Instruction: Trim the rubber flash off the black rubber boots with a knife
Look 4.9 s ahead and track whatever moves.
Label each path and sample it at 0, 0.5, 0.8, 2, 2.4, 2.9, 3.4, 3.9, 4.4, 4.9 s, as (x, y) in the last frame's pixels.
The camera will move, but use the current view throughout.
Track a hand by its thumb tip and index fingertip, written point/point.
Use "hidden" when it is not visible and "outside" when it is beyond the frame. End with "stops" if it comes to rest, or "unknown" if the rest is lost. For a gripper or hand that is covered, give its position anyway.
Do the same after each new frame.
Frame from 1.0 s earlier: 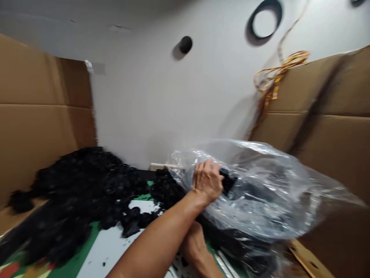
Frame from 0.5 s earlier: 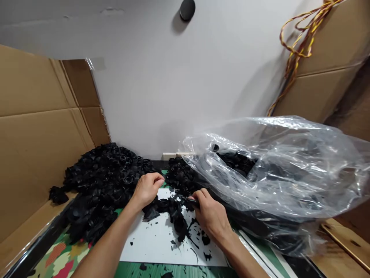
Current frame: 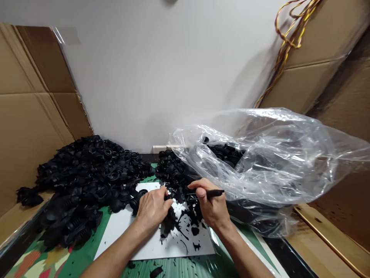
black-handled trimming knife: (207, 193) (198, 192) (197, 186) (193, 181) (183, 192) (195, 184) (188, 190) (179, 198) (188, 184) (194, 179)
black ribbed rubber boot: (169, 215) (163, 206) (162, 210) (156, 194) (158, 191) (158, 195) (159, 195) (159, 197) (153, 193) (151, 195)
left hand: (168, 201)/(168, 199) (160, 192)/(158, 192) (162, 197)/(156, 200) (154, 191)/(146, 188) (159, 191)/(152, 185) (160, 195)/(154, 187) (161, 195)/(156, 187) (163, 197)/(157, 191) (150, 189)/(145, 184) (153, 189)/(150, 183)
right hand: (198, 187)/(188, 188) (182, 188)/(182, 187) (181, 186)/(181, 187) (180, 179)/(181, 183) (167, 193)/(167, 194) (176, 184)/(176, 187) (169, 191)/(169, 190) (167, 194)/(164, 198) (185, 180)/(183, 186) (186, 174)/(181, 182)

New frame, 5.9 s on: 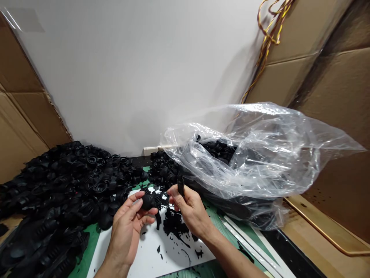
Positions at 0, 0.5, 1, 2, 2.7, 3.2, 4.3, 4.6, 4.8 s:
black-handled trimming knife: (180, 188) (169, 198) (173, 194) (180, 195) (191, 180) (167, 195) (181, 183) (175, 187) (177, 187)
black ribbed rubber boot: (150, 202) (152, 206) (146, 201) (149, 202) (148, 203) (147, 201) (150, 218) (146, 216) (143, 214)
left hand: (144, 200)/(142, 194) (148, 202)/(140, 196) (156, 205)/(141, 189) (161, 211)/(147, 190) (157, 208)/(144, 190) (154, 203)/(143, 190) (159, 227)/(158, 212) (153, 219)/(147, 205) (138, 209)/(139, 201)
right hand: (173, 188)/(169, 196) (163, 207)/(161, 206) (167, 199)/(165, 201) (165, 202)/(164, 203) (181, 178)/(179, 187) (160, 200)/(159, 204) (176, 184)/(178, 192) (169, 189)/(171, 198) (170, 189)/(172, 197)

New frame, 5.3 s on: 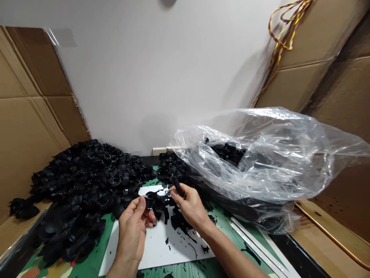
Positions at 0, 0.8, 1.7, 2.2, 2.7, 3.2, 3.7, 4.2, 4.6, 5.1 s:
black-handled trimming knife: (178, 188) (164, 193) (173, 191) (165, 208) (184, 185) (173, 196) (170, 198) (194, 181) (170, 204) (174, 204)
black ribbed rubber boot: (150, 202) (153, 204) (152, 207) (159, 214) (156, 209) (151, 204) (155, 206) (157, 211) (152, 206) (158, 208)
left hand: (147, 195)/(147, 200) (160, 204)/(156, 202) (150, 205)/(152, 201) (163, 212)/(162, 213) (154, 209)/(152, 202) (149, 202)/(147, 203) (157, 205)/(150, 199) (159, 210)/(152, 204) (154, 207)/(146, 202) (160, 212)/(153, 206)
right hand: (173, 189)/(172, 192) (159, 198)/(161, 202) (170, 195)/(167, 190) (169, 201)/(167, 207) (181, 186)/(182, 192) (164, 202)/(161, 200) (164, 202)/(161, 203) (185, 182)/(185, 188) (163, 202)/(160, 204) (173, 198)/(173, 202)

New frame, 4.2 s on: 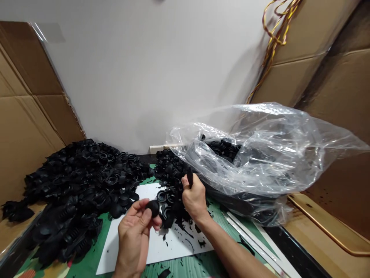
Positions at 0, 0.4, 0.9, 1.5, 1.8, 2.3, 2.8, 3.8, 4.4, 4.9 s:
black-handled trimming knife: (190, 178) (166, 201) (170, 201) (179, 194) (161, 219) (169, 190) (174, 190) (169, 197) (162, 201) (170, 193)
black ribbed rubber boot: (153, 208) (148, 204) (154, 206) (151, 204) (149, 204) (159, 214) (149, 202) (148, 203) (149, 205) (152, 205)
left hand: (154, 207)/(148, 202) (150, 205)/(142, 200) (155, 210)/(149, 204) (153, 206)/(145, 199) (154, 207)/(143, 200) (156, 211)/(151, 202) (150, 202)/(147, 193) (145, 205)/(140, 197) (150, 208)/(145, 199) (148, 205)/(144, 201)
right hand: (181, 179)/(181, 185) (158, 200)/(156, 202) (169, 195)/(169, 200) (171, 189)/(167, 188) (161, 203)/(153, 202) (174, 190)/(172, 191) (174, 192)/(171, 190) (158, 203)/(161, 209) (153, 206)/(158, 211) (154, 205)/(160, 207)

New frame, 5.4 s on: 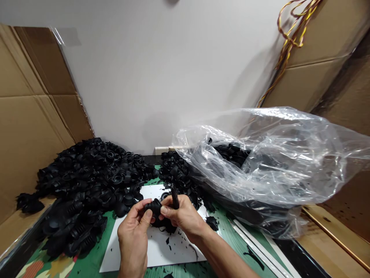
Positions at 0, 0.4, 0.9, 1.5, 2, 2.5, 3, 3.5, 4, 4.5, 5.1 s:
black-handled trimming knife: (175, 198) (174, 198) (172, 201) (167, 208) (160, 215) (180, 193) (168, 207) (158, 217) (184, 186) (180, 191) (181, 191)
black ribbed rubber boot: (155, 207) (155, 208) (153, 211) (152, 215) (153, 219) (152, 210) (151, 212) (154, 212) (153, 212) stops
left hand: (152, 207)/(149, 201) (155, 210)/(150, 202) (159, 213)/(152, 204) (154, 215)/(155, 206) (153, 219)/(158, 208) (156, 210)/(151, 204) (154, 211)/(154, 206) (152, 217)/(157, 207) (157, 212)/(153, 206) (156, 209)/(149, 204) (156, 210)/(149, 204)
right hand: (156, 210)/(162, 213) (157, 209)/(162, 214) (161, 211)/(162, 214) (163, 213)/(166, 221) (166, 217)/(163, 213) (174, 197)/(177, 202) (165, 212)/(164, 217) (164, 220)/(162, 214) (174, 192)/(179, 196) (170, 202)/(175, 201) (167, 198)/(170, 204)

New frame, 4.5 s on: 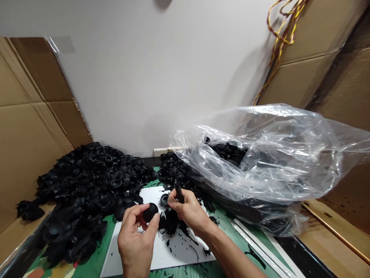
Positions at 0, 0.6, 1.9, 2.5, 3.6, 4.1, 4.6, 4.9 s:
black-handled trimming knife: (179, 193) (179, 193) (175, 199) (173, 199) (175, 197) (183, 189) (191, 188) (190, 187)
black ribbed rubber boot: (150, 212) (150, 212) (158, 212) (157, 210) (156, 210) (149, 209) stops
left hand: (155, 212)/(148, 207) (155, 213)/(148, 207) (158, 207)/(154, 203) (164, 213)/(154, 202) (158, 211)/(151, 202) (148, 206)/(151, 201) stops
right hand: (168, 204)/(173, 203) (164, 200)/(168, 207) (161, 207)/(166, 211) (163, 210)/(164, 211) (161, 205)/(166, 209) (171, 187)/(170, 200) (188, 180)/(172, 193) (176, 186)/(174, 197)

